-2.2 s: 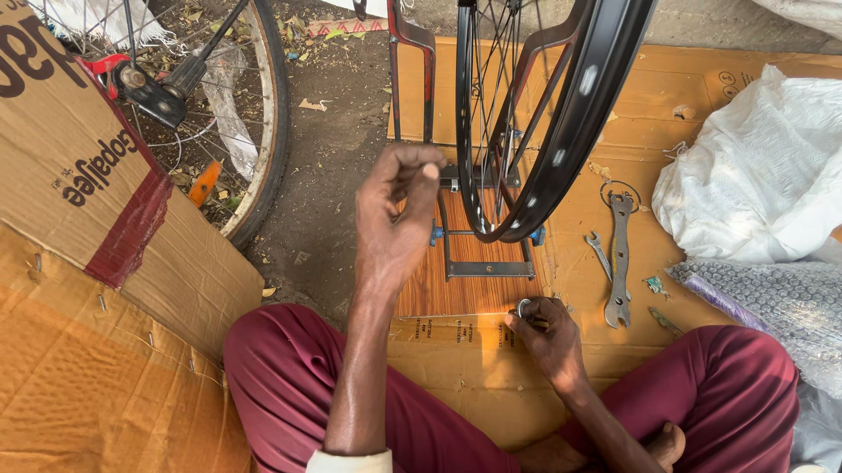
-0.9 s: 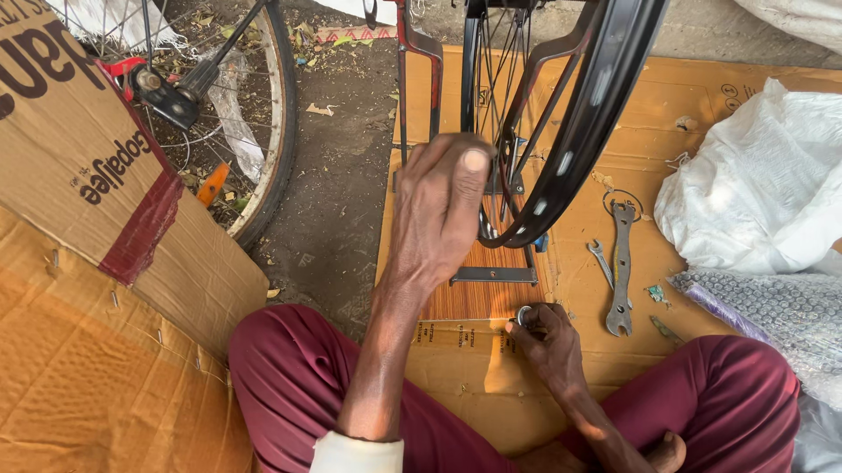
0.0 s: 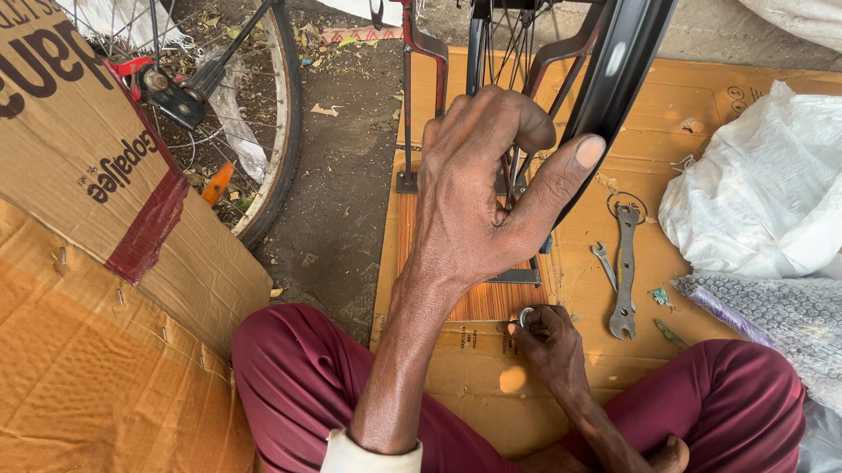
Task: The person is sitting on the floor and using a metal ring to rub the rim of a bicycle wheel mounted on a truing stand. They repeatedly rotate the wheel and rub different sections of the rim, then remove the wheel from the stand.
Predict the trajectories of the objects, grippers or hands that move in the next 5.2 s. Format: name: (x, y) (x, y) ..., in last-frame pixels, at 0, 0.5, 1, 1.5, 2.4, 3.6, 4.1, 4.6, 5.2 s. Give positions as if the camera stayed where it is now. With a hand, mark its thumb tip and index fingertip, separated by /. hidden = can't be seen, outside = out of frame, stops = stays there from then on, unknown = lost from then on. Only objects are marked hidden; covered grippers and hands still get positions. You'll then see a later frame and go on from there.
black spoked bicycle wheel without tire: (559, 85) (560, 69) (568, 61) (573, 61) (501, 57) outside outside outside outside
small metal ring spoke key: (528, 318) (526, 316) (526, 318) (525, 317) (584, 190) hidden outside (603, 48) outside
left hand: (590, 157)/(541, 163) (576, 117)/(541, 156) (578, 156)/(548, 158) (547, 188)/(526, 183) (484, 257)/(483, 253) (521, 218)/(523, 210) (514, 223)/(517, 219) (495, 243)/(501, 237) (506, 233)/(510, 231)
right hand: (513, 327)/(526, 328) (510, 327)/(524, 324) (509, 327)/(523, 324) (516, 324)/(522, 326) (565, 215)/(619, 168) outside outside (576, 69)/(597, 5) (534, 7)/outside

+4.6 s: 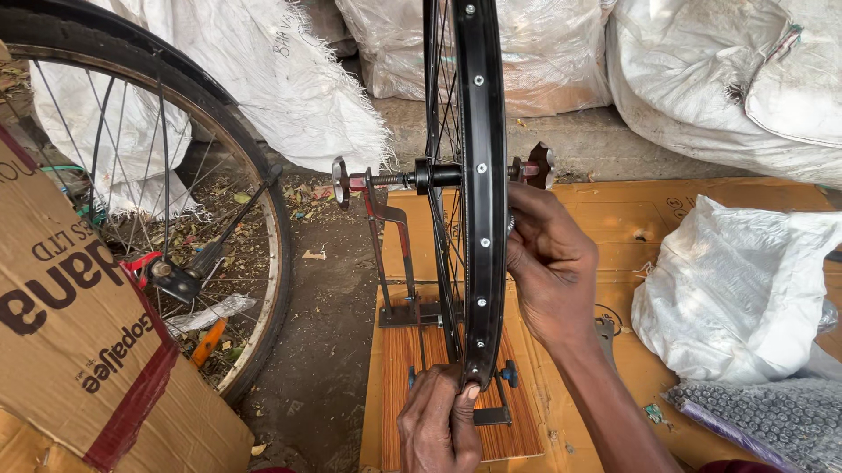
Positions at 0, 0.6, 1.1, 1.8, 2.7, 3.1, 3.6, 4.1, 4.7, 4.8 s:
small metal ring spoke key: (510, 223) (462, 209) (462, 195) (463, 175) (458, 173) (460, 186) hidden hidden hidden (518, 157)
left hand: (467, 381)/(473, 374) (472, 373)/(476, 370) (477, 354)/(468, 335) (476, 350)/(471, 319) (477, 337)/(475, 312) (478, 343)/(478, 325) (483, 322)/(468, 295) (477, 339)/(479, 347) (481, 324)/(481, 339) (485, 311)/(478, 322)
right hand: (494, 239)/(499, 196) (440, 217)/(491, 191) (490, 155)/(499, 150) (449, 180)/(486, 160) (512, 162)/(469, 160) (445, 196)/(500, 182) (490, 163)/(506, 149) (508, 174)/(468, 160) (466, 178)/(500, 179) (485, 156)/(510, 153)

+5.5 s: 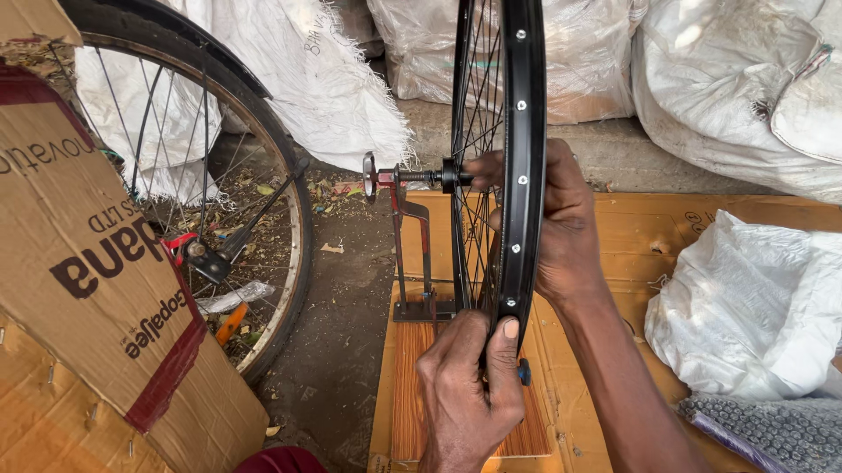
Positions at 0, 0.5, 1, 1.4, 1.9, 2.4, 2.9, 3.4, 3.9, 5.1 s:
black spoked bicycle wheel without tire: (501, 171) (501, 173) (502, 172) (503, 173) (503, 200) (515, 257) (509, 254) (505, 271) (517, 271) (506, 258)
small metal ring spoke key: hidden hidden hidden (497, 183) (554, 189) (553, 410) (536, 427) stops
left hand: (501, 322)/(501, 345) (506, 300)/(500, 327) (506, 303)/(505, 314) (507, 306)/(505, 316) (491, 293)/(477, 252) (515, 247)/(517, 233) (408, 310)/(448, 310) (458, 309)/(475, 304) (506, 206)/(502, 228) (521, 338)/(492, 359)
right hand: (489, 203)/(512, 169) (519, 161)/(527, 158) (551, 167)/(507, 172) (465, 192)/(534, 191) (553, 212)/(554, 213) (551, 405)/(549, 422) (533, 424)/(547, 445) (530, 426)/(548, 452) (527, 428)/(546, 452) (523, 432)/(542, 445)

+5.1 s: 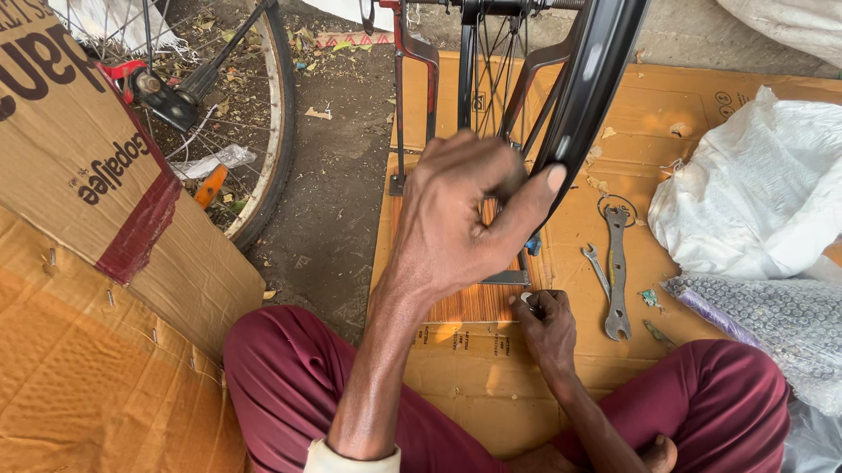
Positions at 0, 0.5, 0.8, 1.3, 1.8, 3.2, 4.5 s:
black spoked bicycle wheel without tire: (546, 85) (557, 76) (551, 72) (560, 46) (515, 42) outside outside
small metal ring spoke key: (528, 298) (527, 299) (526, 299) (523, 298) (581, 223) hidden hidden
left hand: (550, 186)/(511, 211) (624, 18)/(557, 15) (583, 134)/(532, 141) (558, 132)/(532, 137) (471, 263)/(472, 235) (514, 211)/(512, 217) (520, 195)/(514, 168)
right hand: (513, 299)/(529, 311) (512, 300)/(526, 311) (510, 300)/(525, 309) (513, 299)/(524, 312) (566, 244)/(574, 232) outside outside

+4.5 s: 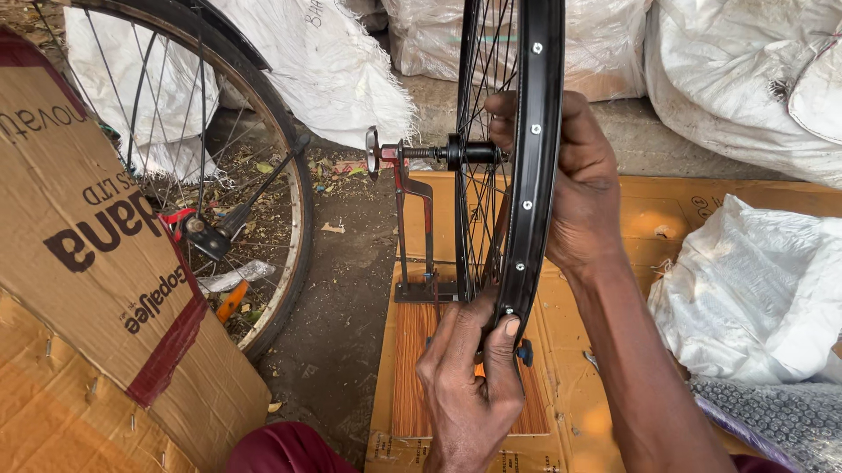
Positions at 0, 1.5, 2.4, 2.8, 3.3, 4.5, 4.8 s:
small metal ring spoke key: hidden hidden (560, 98) hidden hidden hidden (501, 142)
left hand: (503, 318)/(496, 293) (504, 311)/(500, 295) (512, 303)/(494, 272) (504, 317)/(502, 321) (503, 318)/(503, 327) (508, 304)/(508, 317) (511, 300)/(509, 317)
right hand: (511, 152)/(520, 110) (534, 127)/(520, 115) (528, 122)/(549, 119) (558, 153)/(504, 146) (487, 153)/(554, 185) (486, 155)/(550, 170) (502, 152)/(549, 161)

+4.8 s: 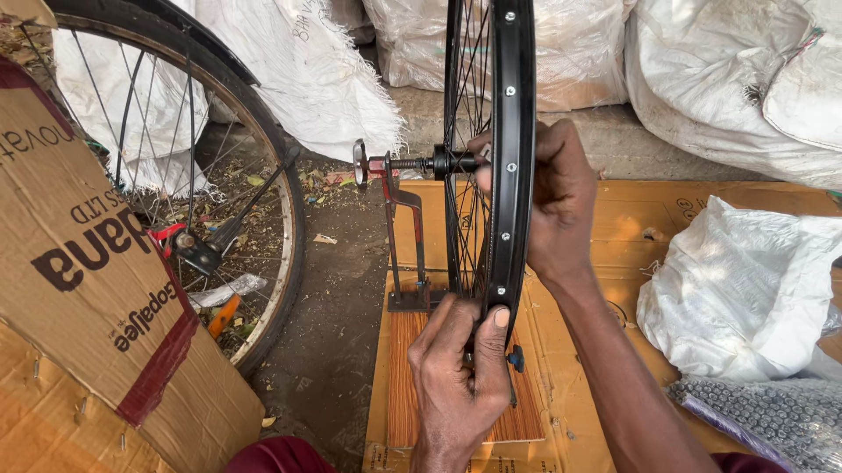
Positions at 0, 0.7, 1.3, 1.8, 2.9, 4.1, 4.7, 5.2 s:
small metal ring spoke key: (483, 154) (482, 172) (482, 186) hidden hidden (480, 161) (482, 181) (485, 178)
left hand: (498, 307)/(498, 324) (495, 306)/(493, 324) (495, 311)/(494, 330) (501, 295)/(489, 283) (504, 278)/(491, 273) (498, 286)/(495, 274) (498, 292)/(497, 313) (498, 288)/(491, 316)
right hand: (483, 164)/(529, 171) (512, 176)/(490, 154) (489, 186)/(515, 177) (513, 192)/(504, 159) (515, 144)/(535, 142) (498, 158)/(507, 157) (529, 187)/(489, 172) (461, 184)/(528, 195)

